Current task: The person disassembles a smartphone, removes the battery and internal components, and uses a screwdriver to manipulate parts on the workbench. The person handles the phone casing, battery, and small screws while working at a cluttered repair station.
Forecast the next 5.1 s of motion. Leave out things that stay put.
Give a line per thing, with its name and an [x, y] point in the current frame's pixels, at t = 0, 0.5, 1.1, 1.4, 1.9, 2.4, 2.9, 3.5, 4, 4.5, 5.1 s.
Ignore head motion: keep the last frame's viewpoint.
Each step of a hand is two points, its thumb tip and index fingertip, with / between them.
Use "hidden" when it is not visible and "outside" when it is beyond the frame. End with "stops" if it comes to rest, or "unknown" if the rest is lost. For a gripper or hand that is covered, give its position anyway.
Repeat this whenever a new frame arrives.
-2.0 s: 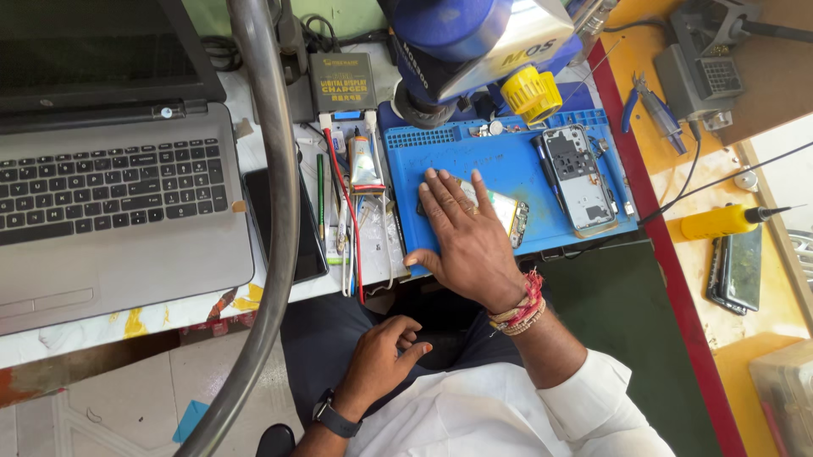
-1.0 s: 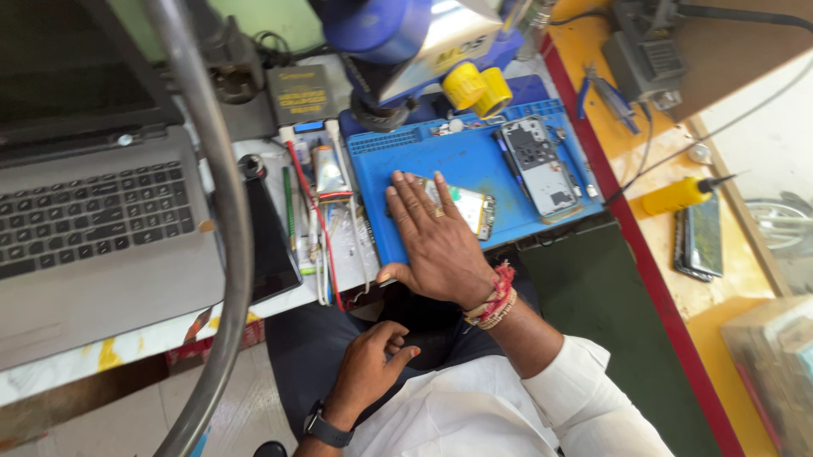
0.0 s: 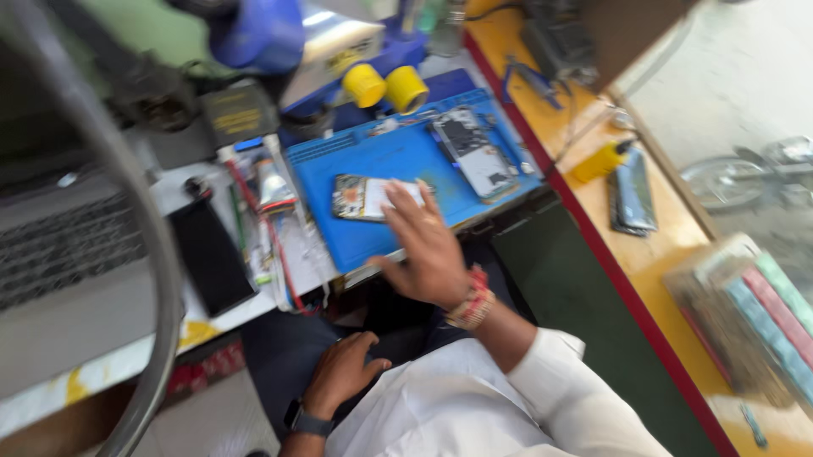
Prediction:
opened phone body with battery: [381, 199] [381, 199] [365, 206] [369, 198] [363, 205] stops
left hand: [388, 363]/[374, 342] [372, 348]/[358, 346] [355, 348]/[347, 356] outside/[430, 376] outside/[524, 432] outside outside/[477, 452] [415, 278]/[377, 228] [411, 267]/[382, 219] [410, 269]/[382, 221] [396, 243]/[397, 220]
right hand: [371, 259]/[384, 206] [436, 316]/[442, 315] [375, 234]/[388, 179] [383, 223]/[390, 175] [379, 224]/[379, 178] [380, 229]/[378, 184] [380, 235]/[378, 185] [398, 232]/[418, 177] [392, 250]/[408, 210] [421, 228]/[433, 223] [468, 178]/[478, 165]

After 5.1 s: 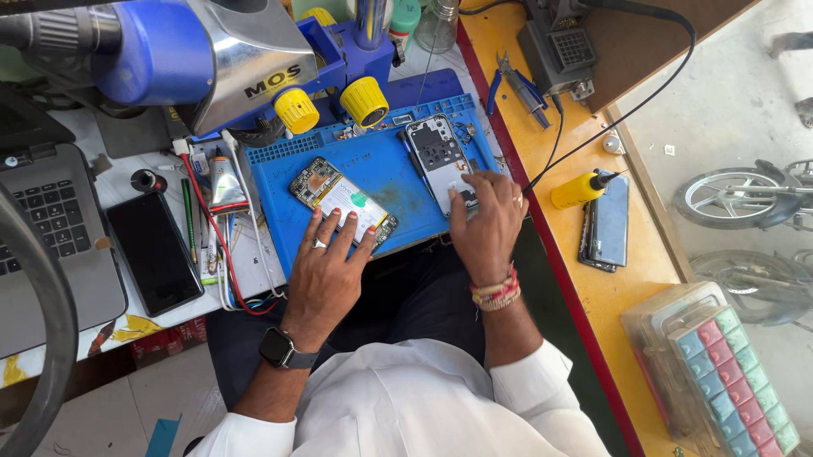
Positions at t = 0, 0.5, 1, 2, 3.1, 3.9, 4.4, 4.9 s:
blue phone back cover with grey inside: [442, 165] [442, 165] [442, 165] [442, 165] [420, 174] [386, 190] stops
small black motherboard cover plate: [436, 145] [429, 147] [419, 146] [352, 173] stops
left hand: [370, 255]/[373, 230] [378, 258]/[368, 229] [372, 264]/[359, 240] [307, 321]/[299, 305] [315, 338]/[313, 324] [318, 339]/[315, 324] stops
right hand: [453, 192]/[465, 178] [445, 171]/[430, 131] [445, 160]/[426, 150] [379, 187]/[363, 177] [419, 217]/[468, 169] [396, 229]/[415, 214] [391, 232]/[415, 218] [397, 246]/[407, 238]

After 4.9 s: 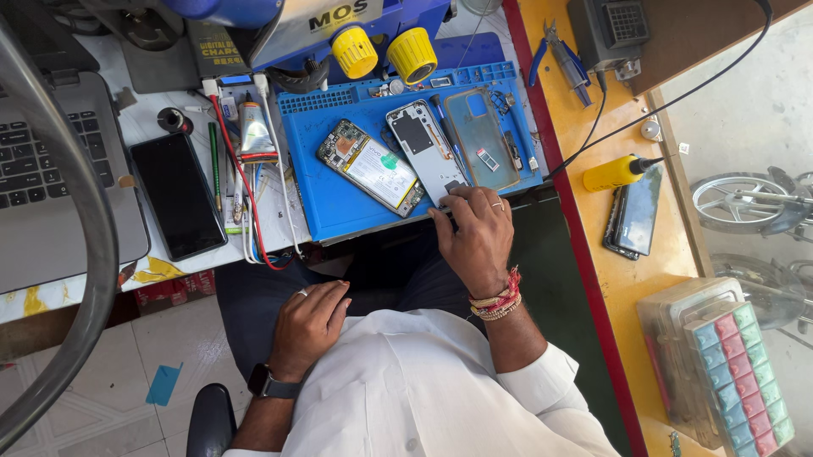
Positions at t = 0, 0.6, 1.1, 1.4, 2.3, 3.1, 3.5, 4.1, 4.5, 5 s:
blue phone back cover with grey inside: [428, 154] [448, 137] [467, 131] [462, 134] [460, 140] [344, 216] stops
left hand: [347, 300]/[346, 285] [348, 302]/[347, 287] [348, 304]/[346, 288] [349, 304]/[347, 289] [343, 300]/[341, 283] [329, 232]/[328, 213] [327, 229]/[332, 215] [324, 225]/[326, 207] stops
right hand: [433, 210]/[444, 202] [464, 187]/[471, 185] [503, 165]/[497, 164] [508, 164]/[502, 162] [497, 183]/[503, 165] [387, 259]/[378, 258] [381, 229]/[384, 219] [357, 197]/[360, 186] [367, 182]/[364, 169] [365, 181]/[357, 177]

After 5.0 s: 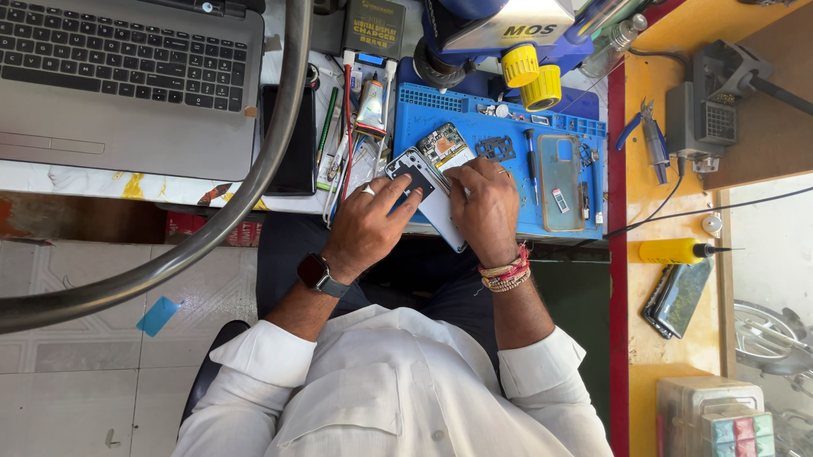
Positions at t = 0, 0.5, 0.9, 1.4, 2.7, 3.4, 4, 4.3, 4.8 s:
right hand: [455, 180]/[450, 174] [440, 183]/[448, 183] [446, 178]/[451, 172] [453, 175]/[444, 167] [450, 177]/[439, 164] [442, 170]/[435, 162] [436, 163]/[434, 162] [470, 174]/[461, 163] [481, 224]/[479, 207]

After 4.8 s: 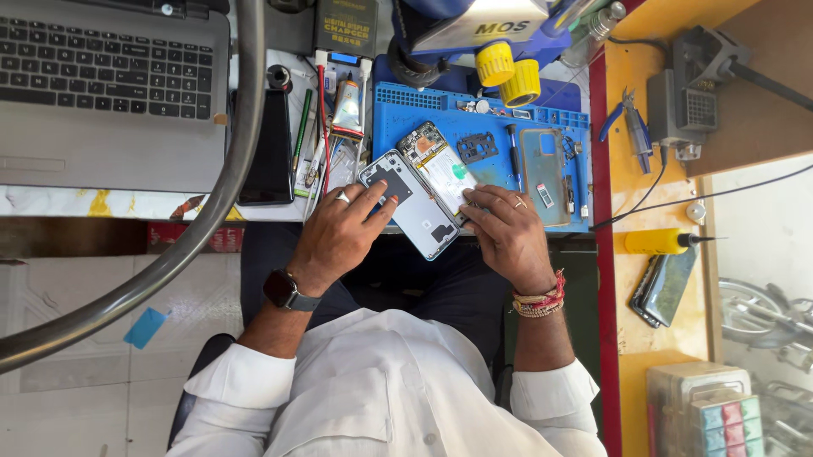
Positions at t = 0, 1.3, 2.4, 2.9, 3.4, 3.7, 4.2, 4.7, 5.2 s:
small black motherboard cover plate: [476, 147] [486, 146] [419, 148] stops
left hand: [378, 214]/[391, 198] outside/[436, 441] [390, 239]/[383, 207] [412, 229]/[398, 196] [416, 211]/[401, 187] [419, 206]/[402, 186] [416, 198]/[402, 184] [425, 193]/[414, 180] [428, 200]/[419, 170]
right hand: [466, 223]/[462, 207] [491, 148]/[501, 141] [430, 131]/[439, 127] [430, 135]/[440, 130] [426, 141]/[439, 129] [422, 144]/[440, 128] [419, 145]/[439, 132] [433, 133]/[441, 131] [441, 138]/[432, 128]

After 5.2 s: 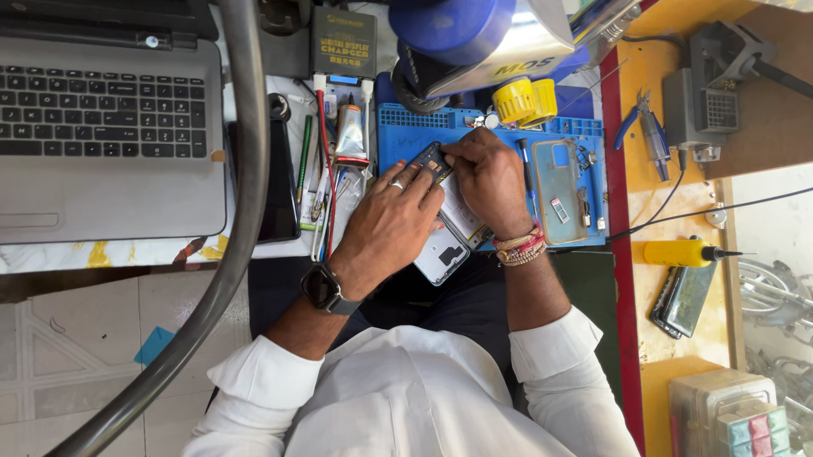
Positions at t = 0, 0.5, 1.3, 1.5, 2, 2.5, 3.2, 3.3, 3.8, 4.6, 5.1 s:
left hand: [443, 225]/[432, 194] [449, 227]/[429, 193] [446, 219]/[433, 188] [440, 208]/[434, 188] [438, 205]/[433, 187] [437, 206]/[439, 180] [444, 209]/[446, 171] [442, 207]/[446, 170] [438, 186]/[457, 152] [419, 177]/[452, 157] [353, 281]/[357, 267]
right hand: [453, 156]/[444, 146] [452, 158]/[443, 147] [440, 181]/[431, 153] [481, 164]/[461, 142] [474, 173]/[465, 161] [477, 190]/[465, 167] [489, 233]/[484, 223] [490, 232]/[486, 225] [487, 254]/[487, 248] [481, 271]/[480, 269] [488, 258]/[480, 250]

